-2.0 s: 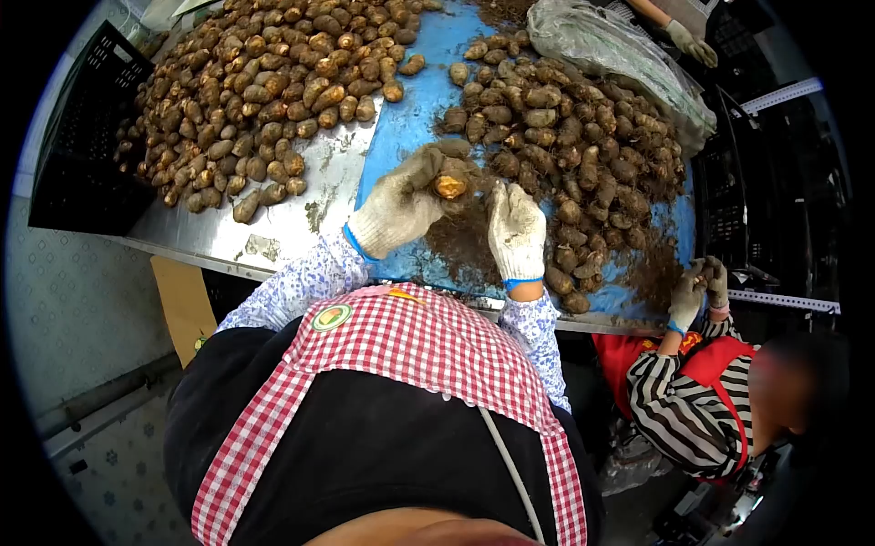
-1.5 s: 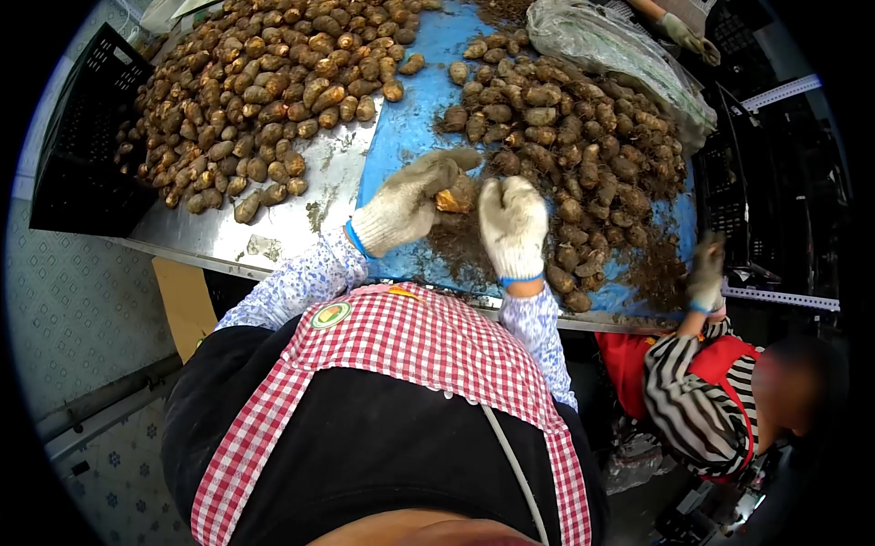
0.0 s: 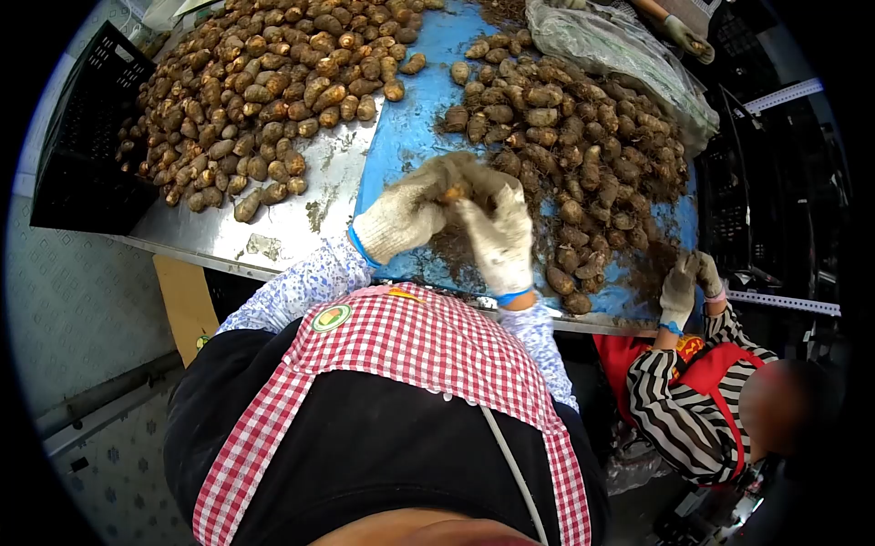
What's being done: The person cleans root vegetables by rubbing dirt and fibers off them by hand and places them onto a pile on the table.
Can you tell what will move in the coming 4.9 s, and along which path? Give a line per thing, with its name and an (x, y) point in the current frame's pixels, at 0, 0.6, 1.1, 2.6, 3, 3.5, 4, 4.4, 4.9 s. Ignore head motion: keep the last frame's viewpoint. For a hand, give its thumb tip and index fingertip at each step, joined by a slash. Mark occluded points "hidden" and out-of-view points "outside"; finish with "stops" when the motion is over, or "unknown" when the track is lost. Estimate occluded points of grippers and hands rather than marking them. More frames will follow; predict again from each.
small brown taro root: (454, 192) (450, 179) (442, 180) (457, 193) (467, 202) (453, 177) (444, 194) (426, 183) hidden
left hand: (443, 198)/(459, 168) (428, 165)/(451, 155) (428, 154)/(458, 159) (440, 171)/(473, 179) (460, 195)/(476, 176) (428, 161)/(464, 160) (433, 156)/(479, 178) (439, 163)/(448, 175) (465, 134)/(465, 106)
right hand: (470, 199)/(478, 175) (475, 190)/(486, 188) (501, 191)/(506, 191) (507, 188)/(506, 178) (471, 203)/(474, 204) (492, 207)/(495, 205) (453, 218)/(476, 203) (464, 219)/(477, 233) (462, 234)/(469, 231)

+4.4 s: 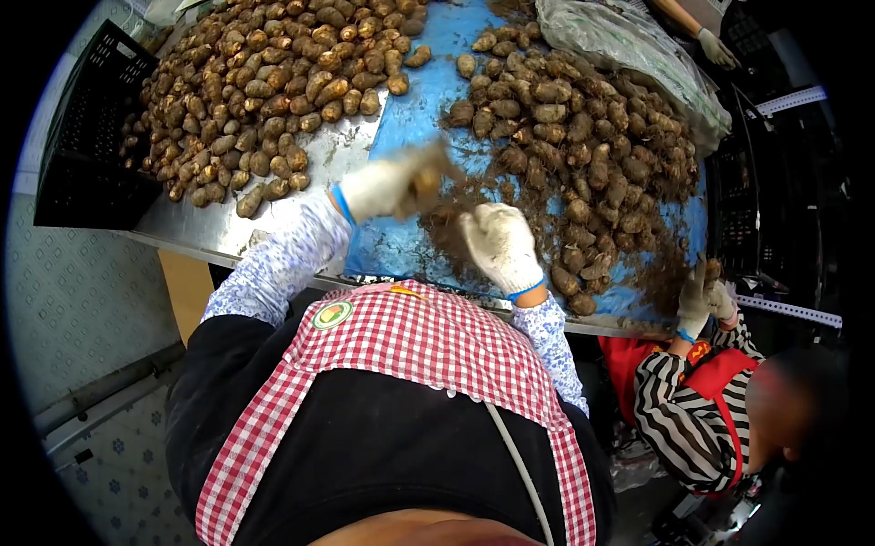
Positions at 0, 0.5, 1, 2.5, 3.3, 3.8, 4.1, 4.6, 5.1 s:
hairy brown taro root: (459, 113) (466, 107) (474, 171) (492, 195) (498, 182) (501, 188) (514, 194) (517, 205) (523, 189)
left hand: (439, 161)/(449, 173) (469, 130)/(470, 101) (473, 149)/(490, 171) (484, 184)/(487, 171) (479, 171)/(488, 165) (479, 167)/(485, 153) (498, 176)/(508, 164) (503, 149)/(502, 141) (496, 168)/(499, 167)
right hand: (466, 219)/(479, 233) (464, 233)/(472, 229) (475, 169)/(484, 158) (503, 182)/(498, 165) (535, 175)/(517, 146) (501, 194)/(514, 163) (518, 203)/(534, 169) (508, 216)/(529, 170) (523, 200)/(541, 161)

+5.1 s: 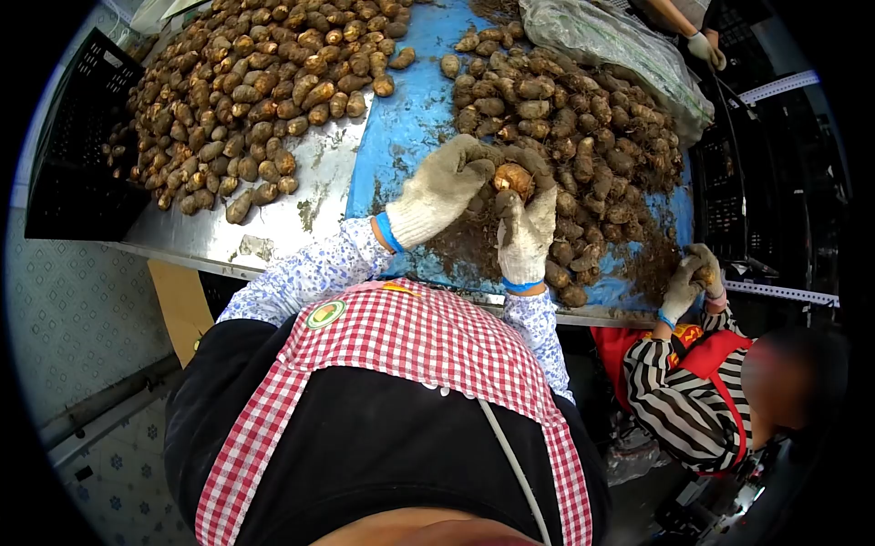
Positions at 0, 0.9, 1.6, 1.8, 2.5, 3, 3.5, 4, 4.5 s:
hairy brown taro root: (513, 182) (490, 177) (463, 174) (474, 183) (457, 181) (446, 164) (434, 173) (447, 179) (440, 175)
left hand: (485, 164)/(487, 163) (457, 163)/(487, 164) (451, 173)/(465, 169) (463, 205)/(475, 169) (455, 175)/(468, 163) (420, 156)/(442, 158) (416, 140)/(448, 163) (445, 166)/(464, 174) (413, 146)/(457, 161)
right hand: (512, 193)/(528, 156) (523, 176)/(524, 176) (492, 190)/(503, 189) (465, 211)/(484, 215) (474, 189)/(476, 203) (471, 195)/(494, 184) (495, 178)/(493, 177) (447, 208)/(465, 211) (488, 189)/(491, 186)

